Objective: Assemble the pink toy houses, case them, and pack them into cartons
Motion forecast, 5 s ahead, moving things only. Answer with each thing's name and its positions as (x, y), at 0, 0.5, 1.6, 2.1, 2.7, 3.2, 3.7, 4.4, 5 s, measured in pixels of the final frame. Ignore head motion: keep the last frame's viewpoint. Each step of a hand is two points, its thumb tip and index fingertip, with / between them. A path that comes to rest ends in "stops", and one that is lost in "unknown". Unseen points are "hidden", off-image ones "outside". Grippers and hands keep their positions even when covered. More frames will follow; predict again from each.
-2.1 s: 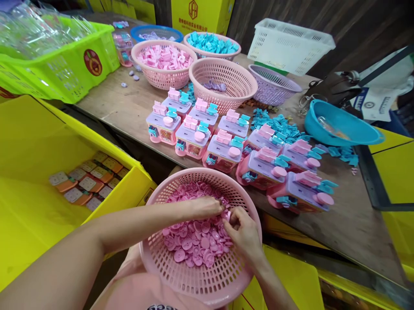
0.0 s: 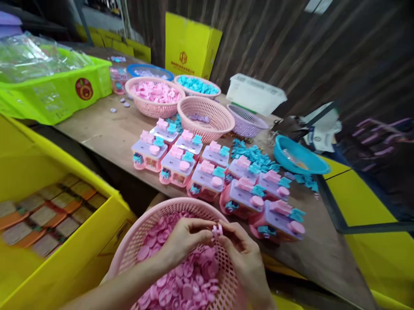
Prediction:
round pink knob: (217, 231) (253, 175) stops
round pink knob: hidden hidden hidden hidden hidden (196, 247) (186, 240) (186, 232) (187, 240)
left hand: (218, 234)/(218, 225) (204, 232)/(210, 223) (187, 232)/(194, 225) (179, 254)/(183, 261) (190, 256)/(192, 258) (199, 256)/(193, 252) (191, 240)/(188, 236) (192, 234)/(194, 222) (191, 244)/(197, 232)
right hand: (224, 231)/(223, 221) (253, 175)/(254, 175) (252, 176)/(255, 183) (200, 255)/(191, 250) (210, 249)/(201, 247) (205, 246)/(206, 242) (197, 242)/(194, 230) (193, 234)/(194, 221) (191, 243)/(192, 241)

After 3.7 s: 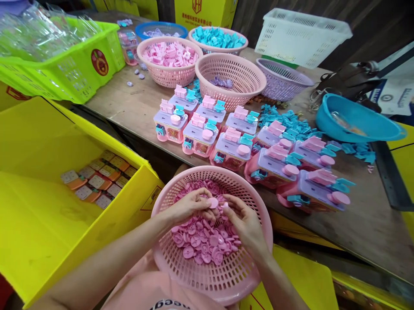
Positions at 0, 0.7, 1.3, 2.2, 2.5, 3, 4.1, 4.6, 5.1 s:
round pink knob: (213, 203) (211, 197) (214, 203) (224, 168) (251, 137) (249, 125) stops
left hand: (217, 203)/(213, 201) (217, 199)/(218, 190) (218, 206)/(223, 198) (235, 166)/(223, 175) (236, 164)/(230, 164) (217, 182)/(219, 177) (198, 196)/(201, 202) (203, 199)/(208, 202) (212, 199)/(215, 203)
right hand: (223, 206)/(219, 197) (219, 199)/(218, 188) (218, 206)/(218, 204) (225, 179)/(221, 168) (252, 138)/(247, 135) (251, 128)/(251, 129) (222, 194)/(216, 197) (224, 212)/(218, 211) (223, 212)/(216, 212)

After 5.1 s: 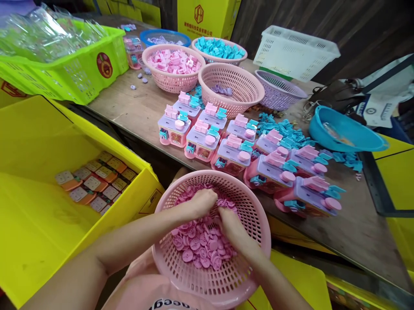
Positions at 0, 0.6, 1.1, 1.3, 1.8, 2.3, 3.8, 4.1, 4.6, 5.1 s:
round pink knob: hidden (215, 195) (215, 188) (214, 188) (244, 132) (220, 121) hidden (220, 118) stops
left hand: (212, 203)/(215, 207) (220, 191)/(221, 192) (210, 185)/(216, 185) (209, 184)/(214, 184) (206, 175)/(210, 157) (202, 182)/(206, 169) (192, 197)/(201, 196) (190, 210)/(195, 216) (205, 205)/(207, 208) (207, 212)/(210, 214)
right hand: (223, 216)/(216, 215) (220, 200)/(215, 195) (216, 190)/(215, 185) (213, 187)/(214, 184) (239, 137)/(237, 135) (220, 121)/(219, 123) (220, 122)/(219, 123) (214, 155)/(208, 155) (206, 222)/(197, 220) (219, 225)/(213, 223)

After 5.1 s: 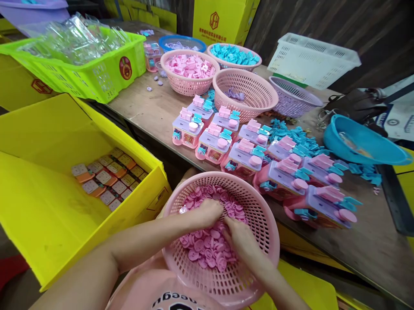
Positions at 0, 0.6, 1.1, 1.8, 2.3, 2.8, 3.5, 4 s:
round pink knob: hidden (229, 211) (228, 205) (218, 178) (194, 94) (196, 97) (201, 105) (204, 110)
left hand: (214, 214)/(217, 215) (234, 213)/(232, 208) (231, 208)/(229, 205) (226, 184)/(226, 180) (197, 100)/(196, 95) (200, 105)/(193, 103) (203, 108)/(198, 98) (181, 203)/(183, 195)
right hand: (226, 227)/(220, 225) (232, 212)/(229, 211) (233, 206)/(229, 204) (227, 180)/(220, 168) (208, 107)/(207, 109) (204, 111)/(205, 116) (209, 113)/(205, 116) (266, 204)/(268, 210)

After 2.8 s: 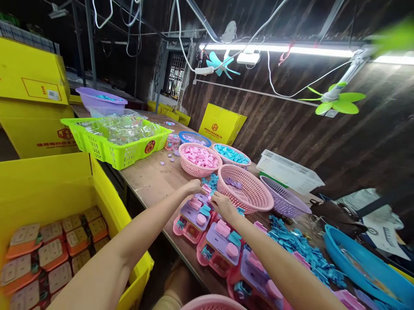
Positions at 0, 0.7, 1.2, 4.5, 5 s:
pink basket of round pink parts: (212, 304) (212, 304) outside (157, 176) (157, 176)
round pink knob: (206, 189) (209, 196) (211, 200) stops
bunch of purple plastic parts: (234, 183) (234, 183) (234, 183) (272, 191) (291, 236)
left hand: (208, 196)/(203, 193) (211, 198)/(206, 186) outside (271, 193)/(269, 192) (292, 241)/(295, 235)
right hand: (211, 200)/(212, 206) (216, 205)/(211, 206) outside (278, 202)/(278, 204) (289, 247)/(286, 240)

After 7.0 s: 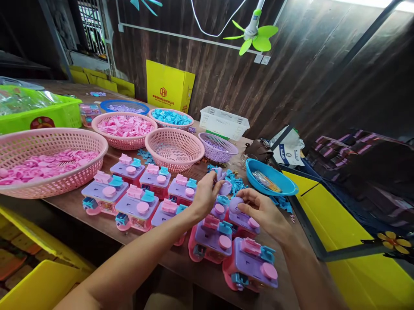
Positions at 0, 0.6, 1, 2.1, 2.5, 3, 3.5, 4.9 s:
bunch of purple plastic parts: (221, 181) (206, 182) (204, 184) (200, 181) (194, 185) (174, 178) (172, 180) (156, 182)
round purple plastic part: (236, 205) (244, 215) (241, 215) (238, 213) hidden hidden hidden hidden
left hand: (223, 181)/(217, 186) (208, 180)/(199, 188) (206, 181)/(199, 189) (202, 180)/(193, 189) (197, 186)/(190, 195) (176, 173)/(177, 184) (174, 177)/(174, 187) (149, 174)/(152, 193)
right hand: (237, 204)/(235, 197) (243, 221)/(243, 225) (242, 221)/(241, 224) (242, 218)/(241, 224) (194, 208)/(192, 202) (205, 202)/(204, 203) (210, 207)/(207, 211) (169, 190)/(169, 194)

